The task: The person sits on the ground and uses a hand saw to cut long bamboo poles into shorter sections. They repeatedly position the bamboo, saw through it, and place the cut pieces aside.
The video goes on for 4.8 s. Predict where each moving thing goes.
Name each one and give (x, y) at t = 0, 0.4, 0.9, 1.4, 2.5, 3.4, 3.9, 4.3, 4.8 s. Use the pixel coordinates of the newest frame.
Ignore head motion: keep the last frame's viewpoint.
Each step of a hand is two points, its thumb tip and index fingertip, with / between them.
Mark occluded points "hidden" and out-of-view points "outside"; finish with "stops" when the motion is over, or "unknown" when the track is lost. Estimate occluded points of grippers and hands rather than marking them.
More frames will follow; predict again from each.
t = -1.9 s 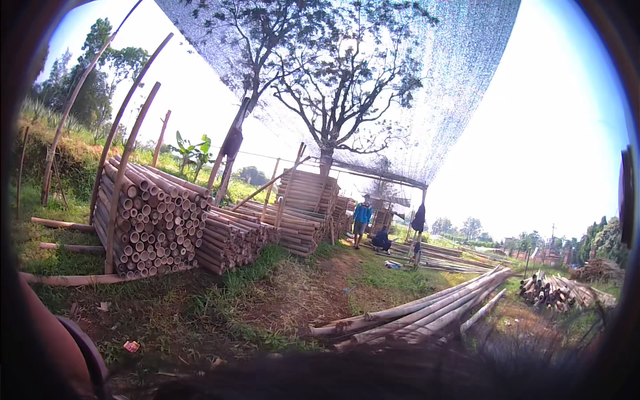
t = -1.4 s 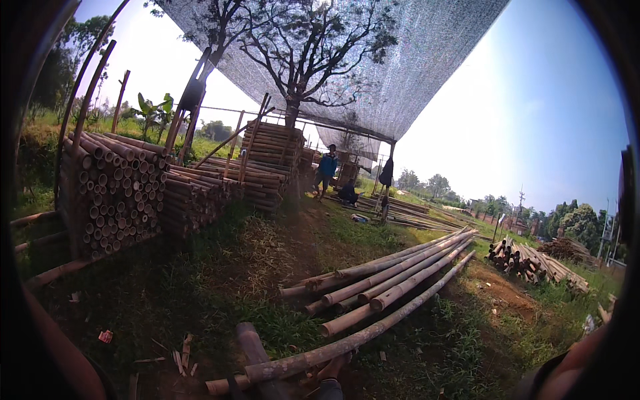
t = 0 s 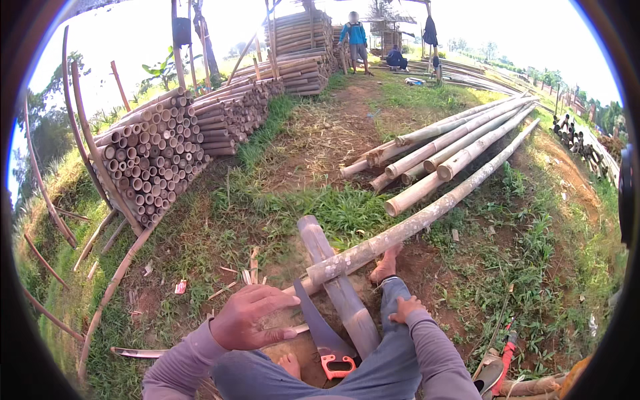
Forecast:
left hand: (288, 343)/(290, 302) (261, 389)/(452, 290) (258, 330)/(406, 228) (250, 342)/(394, 252) (254, 330)/(420, 296) (240, 314)/(419, 291) (241, 315)/(414, 286) (244, 328)/(399, 288) (349, 301)/(408, 245)
right hand: (389, 318)/(401, 300) (397, 317)/(408, 297) (400, 318)/(413, 295) stops

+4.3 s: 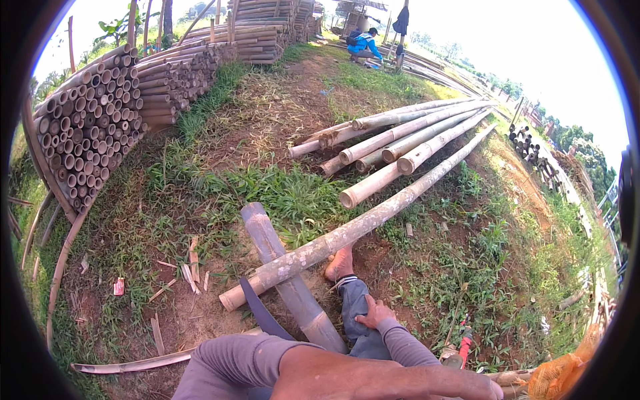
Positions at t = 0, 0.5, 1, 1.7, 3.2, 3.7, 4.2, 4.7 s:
left hand: outside/(477, 391) (372, 378)/(422, 292) (288, 328)/(294, 301) (272, 313)/(273, 290) stops

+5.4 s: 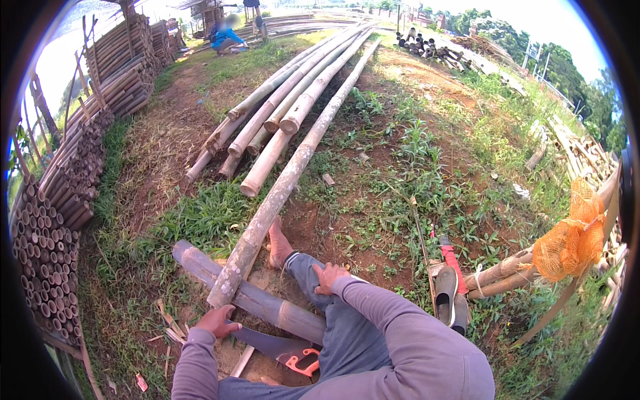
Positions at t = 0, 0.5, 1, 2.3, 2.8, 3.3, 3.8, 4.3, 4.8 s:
long mottled bamboo pole: (293, 171) (293, 171) (293, 171) (293, 171) (300, 177) (259, 225) (219, 285) (224, 300) (186, 369)
split bamboo measuring strip: (241, 362) (241, 362) (241, 362) (241, 362) (241, 362) (241, 362) (241, 362) (241, 362) outside
hand saw with orange handle: (279, 348) (279, 348) (279, 348) (279, 348) (279, 348) (279, 348) (279, 348) (279, 348) (254, 353)
left hand: (241, 328)/(231, 307) (242, 328)/(231, 308) (241, 328)/(230, 309) (240, 372)/(228, 367) (250, 288)/(228, 264) (198, 373)/(177, 351) outside outside outside
right hand: (316, 292)/(318, 267) (316, 292)/(316, 266) (316, 291)/(317, 267) (331, 284)/(323, 255) (325, 289)/(323, 258) (306, 260)/(316, 244) (210, 291)/(208, 296) (245, 368)/(245, 361) (293, 374)/(284, 362)

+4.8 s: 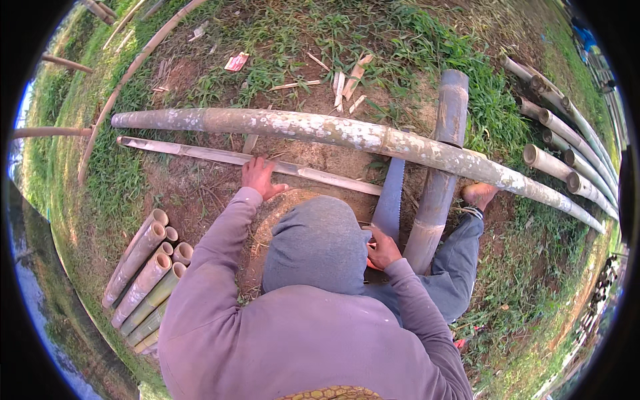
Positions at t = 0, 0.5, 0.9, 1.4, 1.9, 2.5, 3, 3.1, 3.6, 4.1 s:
long mottled bamboo pole: (365, 136) (365, 136) (365, 136) (365, 136) (365, 136) (365, 136) (365, 136) (365, 136) (407, 144) (405, 143)
split bamboo measuring strip: (245, 160) (192, 185) (186, 181) (199, 148) (191, 145) (233, 121) (302, 119) (315, 119) (344, 127) (336, 127)
hand saw with orange handle: (387, 215) (373, 198) (329, 205) (329, 205) (329, 205) (329, 205) (329, 205) (329, 205) (380, 221) (416, 234)
left hand: (279, 175)/(270, 157) (259, 194)/(255, 181) (229, 179)/(236, 167) (253, 155)/(250, 142) (223, 143)/(219, 130) (238, 133)/(232, 113) (334, 151)/(338, 110) (362, 158)/(366, 118) (383, 137)/(383, 122) (387, 138)/(385, 122)
right hand: (357, 247)/(363, 229) (365, 215)/(368, 193) (369, 207)/(375, 191) (384, 190)/(388, 173) (337, 168)/(336, 145) (360, 146)/(361, 125) (414, 149)/(416, 131) (413, 150)/(417, 132) (357, 260)/(357, 260) (379, 276)/(384, 268)

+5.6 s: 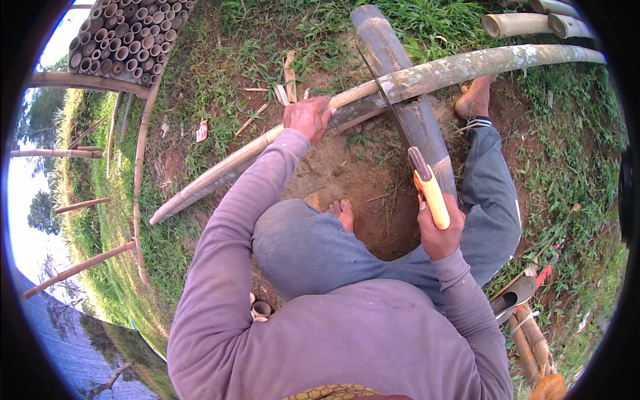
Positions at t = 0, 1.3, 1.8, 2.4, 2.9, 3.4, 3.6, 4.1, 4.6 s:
long mottled bamboo pole: (365, 101) (359, 101) (358, 100) (354, 103) (353, 101) (354, 104) (349, 105) stops
split bamboo measuring strip: (266, 138) (240, 226) stops
hand saw with orange handle: (409, 145) (390, 135) (372, 98) (380, 121) (372, 97) (373, 88) (400, 163) (365, 102) (401, 173)
left hand: (333, 112)/(327, 100) (279, 160)/(268, 137) (279, 154)/(268, 130) (279, 159)/(270, 131) (278, 155)/(269, 128) (279, 156)/(271, 128) (279, 158)/(270, 132) (286, 149)/(274, 122) (290, 151)/(280, 129)
right hand: (420, 197)/(427, 190) (418, 184)/(430, 161) (410, 138)/(419, 118) (420, 165)/(428, 142) (412, 132)/(417, 113) (409, 115)/(413, 99) (437, 211)/(445, 186) (401, 146)/(414, 132) (443, 233)/(451, 221)

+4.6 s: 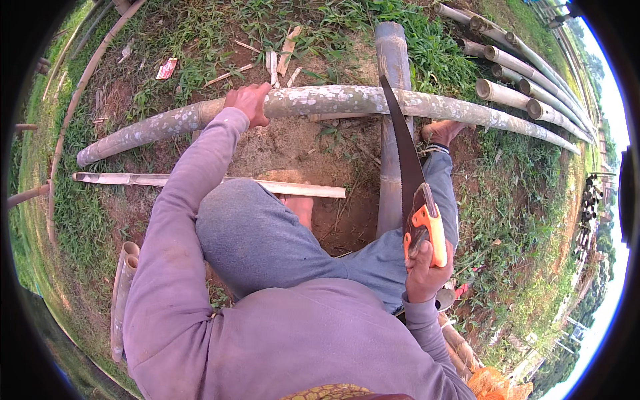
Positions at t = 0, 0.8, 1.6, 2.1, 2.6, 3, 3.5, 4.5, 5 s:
hand saw with orange handle: (411, 175) (396, 87) (405, 185) (397, 165) (400, 146) (395, 85) (397, 90) (395, 108) (396, 136)
right hand: (424, 233)/(428, 224) (405, 119)/(407, 123) (410, 239)/(414, 236) (405, 217)/(408, 214) (408, 198)/(412, 195) (404, 124)/(407, 126) (402, 129)/(405, 130) (404, 155)/(406, 158) (400, 194)/(405, 192)

